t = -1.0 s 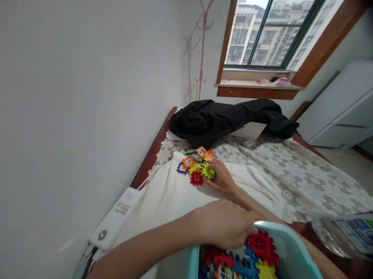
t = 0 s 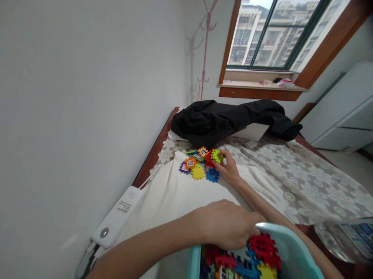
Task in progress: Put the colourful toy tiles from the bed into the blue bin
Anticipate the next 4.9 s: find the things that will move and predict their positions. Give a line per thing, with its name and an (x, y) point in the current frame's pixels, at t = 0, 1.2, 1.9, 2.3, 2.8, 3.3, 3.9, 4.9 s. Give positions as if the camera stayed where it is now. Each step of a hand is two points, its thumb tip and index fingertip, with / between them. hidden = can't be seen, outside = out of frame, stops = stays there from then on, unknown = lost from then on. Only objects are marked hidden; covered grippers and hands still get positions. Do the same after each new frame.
bunch of lime, red and blue toy tiles: (215, 158) (214, 161) (211, 162) (212, 165) (214, 163) (213, 162) (216, 163) (216, 164)
right hand: (214, 161)/(218, 156) (210, 166)/(213, 158) (211, 169)/(211, 159) (209, 172)/(210, 161) (212, 169)/(213, 159) (210, 169)/(212, 159) (214, 169)/(217, 160) (214, 172)/(216, 162)

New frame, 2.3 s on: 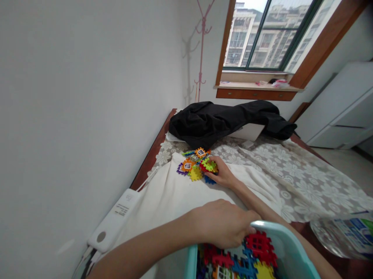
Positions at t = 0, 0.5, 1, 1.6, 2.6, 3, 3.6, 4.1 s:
bunch of lime, red and blue toy tiles: (209, 166) (211, 164) (210, 163) (213, 164) (213, 165) (208, 179) (211, 171) (207, 175)
right hand: (206, 173)/(207, 162) (209, 170)/(211, 160) (208, 169)/(210, 160) (211, 170)/(214, 161) (211, 173)/(213, 163) (210, 189)/(207, 177) (210, 178)/(211, 169) (210, 183)/(206, 175)

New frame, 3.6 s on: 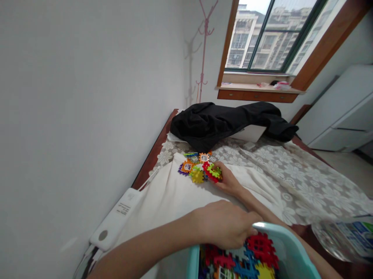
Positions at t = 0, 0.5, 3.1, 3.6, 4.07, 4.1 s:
bunch of lime, red and blue toy tiles: (213, 172) (209, 176) (214, 168) (234, 164) (224, 265) (224, 268)
yellow toy tile: (196, 176) (194, 174) (205, 176) stops
left hand: (257, 237)/(258, 228) (256, 237)/(258, 227) (258, 236)/(258, 227) (260, 239)/(261, 229) (247, 239)/(244, 236) (249, 239)/(247, 235)
right hand: (212, 179)/(213, 170) (211, 184)/(208, 175) (210, 174)/(216, 167) (237, 177)/(233, 161) unknown

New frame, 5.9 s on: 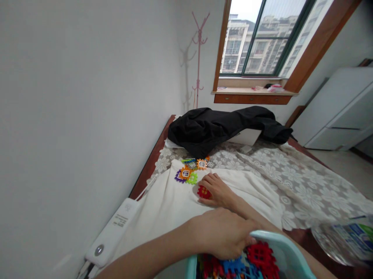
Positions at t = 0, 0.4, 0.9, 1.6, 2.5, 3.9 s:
bunch of red, blue and orange toy tiles: (204, 191) (210, 182) (210, 187) (202, 169) (197, 168) (194, 171)
right hand: (199, 200)/(198, 186) (207, 184)/(204, 176) (209, 188)/(204, 182) (197, 170)/(197, 160) (192, 171)/(190, 162) (193, 175)/(188, 165)

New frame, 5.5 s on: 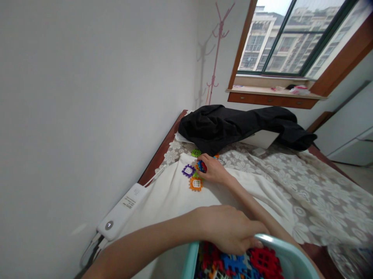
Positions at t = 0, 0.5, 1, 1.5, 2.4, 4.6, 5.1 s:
light blue plastic bin: (252, 262) (251, 260) (252, 261) (252, 261) (251, 262) (249, 272) (250, 264)
bunch of red, blue and orange toy tiles: (202, 166) (204, 167) (198, 179) (201, 177) (192, 176) (257, 276) hidden
left hand: (262, 249)/(265, 243) (261, 248)/(266, 241) (263, 252)/(267, 243) (262, 251)/(266, 243) (264, 252)/(267, 241) (253, 253)/(250, 248) (267, 260)/(271, 251)
right hand: (198, 171)/(196, 161) (200, 174)/(196, 163) (197, 188)/(193, 174) (200, 180)/(197, 170) (192, 183)/(187, 169) unknown

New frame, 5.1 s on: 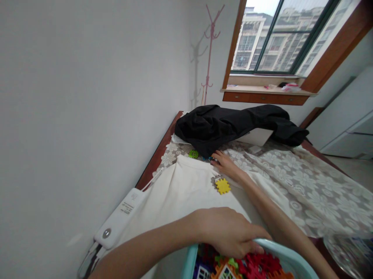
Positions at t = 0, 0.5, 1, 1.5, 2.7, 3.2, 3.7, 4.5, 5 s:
light blue plastic bin: (251, 263) (247, 251) (250, 257) (250, 259) (250, 260) (250, 261) (257, 276) outside outside
bunch of lime green and blue toy tiles: (193, 154) (193, 154) (202, 158) hidden (215, 159) (225, 167) (232, 182) (265, 206) (261, 203)
left hand: (267, 258)/(270, 248) (263, 252)/(270, 244) stops
right hand: (213, 162)/(210, 159) (200, 161)/(199, 157) (203, 159)/(209, 154) (210, 155)/(214, 151) (210, 162)/(213, 160) (216, 169)/(216, 167) (220, 185)/(224, 180) (252, 206)/(252, 197) (250, 200)/(254, 195)

